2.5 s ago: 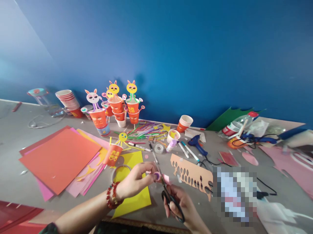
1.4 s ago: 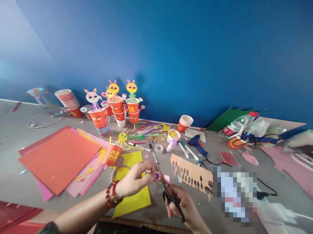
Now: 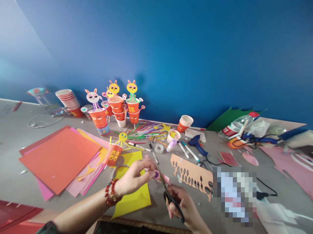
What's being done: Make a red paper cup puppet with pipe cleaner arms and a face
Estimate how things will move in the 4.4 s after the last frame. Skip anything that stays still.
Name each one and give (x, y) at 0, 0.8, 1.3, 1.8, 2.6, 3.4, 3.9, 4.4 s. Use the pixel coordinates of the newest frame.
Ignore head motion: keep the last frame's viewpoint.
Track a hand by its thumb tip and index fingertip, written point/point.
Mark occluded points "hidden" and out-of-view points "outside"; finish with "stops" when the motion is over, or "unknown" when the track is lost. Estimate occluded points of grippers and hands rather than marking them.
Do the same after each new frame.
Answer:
pink paper sheet with cut holes: (166, 180) (166, 179) (166, 179) (166, 179) (166, 179) (146, 188) (122, 196) (123, 197)
small pink cutout with purple heart: (156, 175) (157, 176) (156, 177) (156, 176) (155, 176) (145, 162) (143, 165) (143, 165)
left hand: (159, 171)/(155, 179) (159, 172)/(156, 181) (158, 173)/(155, 181) (158, 172)/(155, 179) (158, 172)/(154, 180) (145, 161)/(143, 166) (137, 175)/(138, 177) (128, 172)/(134, 179)
right hand: (168, 207)/(169, 204) (169, 205)/(168, 203) (170, 207)/(169, 203) (167, 204)/(170, 202) (163, 204)/(171, 202) (163, 198)/(165, 198) (158, 201)/(161, 202) unknown

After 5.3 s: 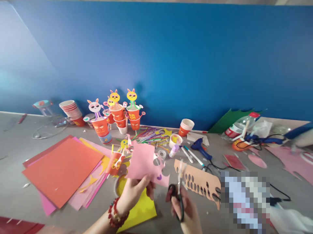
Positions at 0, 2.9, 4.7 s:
black-handled scissors: (178, 192) (166, 191) (167, 191)
pink paper sheet with cut holes: (145, 164) hidden (141, 171)
right hand: (169, 195)/(169, 195) (164, 197)/(163, 203) (166, 200)/(165, 203)

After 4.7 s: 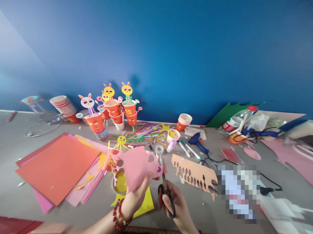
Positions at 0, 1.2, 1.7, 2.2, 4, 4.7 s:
pink paper sheet with cut holes: (139, 166) (139, 167) (139, 167) (139, 167) hidden (145, 153)
left hand: (139, 181)/(145, 176) (148, 180)/(149, 173) (147, 174)/(154, 173) (145, 180)/(152, 175) unknown
right hand: (163, 195)/(163, 198) (163, 195)/(162, 198) (163, 196)/(162, 198) (163, 196)/(163, 198) (164, 200)/(167, 201) (165, 201)/(168, 202)

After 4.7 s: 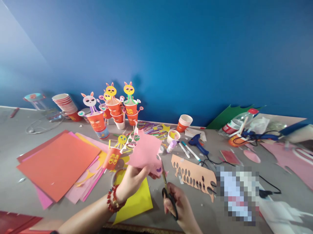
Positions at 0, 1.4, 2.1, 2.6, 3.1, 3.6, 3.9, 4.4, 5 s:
black-handled scissors: (166, 189) (171, 196) (171, 195) stops
pink paper sheet with cut holes: (146, 152) (152, 157) (152, 157) (152, 157) (152, 157) (153, 156) (154, 156) (157, 155) (160, 155)
left hand: (154, 163)/(158, 172) (158, 172)/(158, 173) (157, 172)/(158, 173) (157, 171)/(158, 174) (158, 171)/(159, 174) (158, 172)/(159, 172) (158, 171)/(160, 173) (157, 170)/(161, 170) (159, 168)/(162, 168)
right hand: (164, 200)/(167, 201) (174, 208)/(171, 209) (172, 207)/(171, 207) (173, 208)/(171, 208) (172, 207)/(171, 207) (173, 209)/(174, 207) (172, 210)/(174, 208) (171, 211)/(175, 208) (168, 212)/(176, 208)

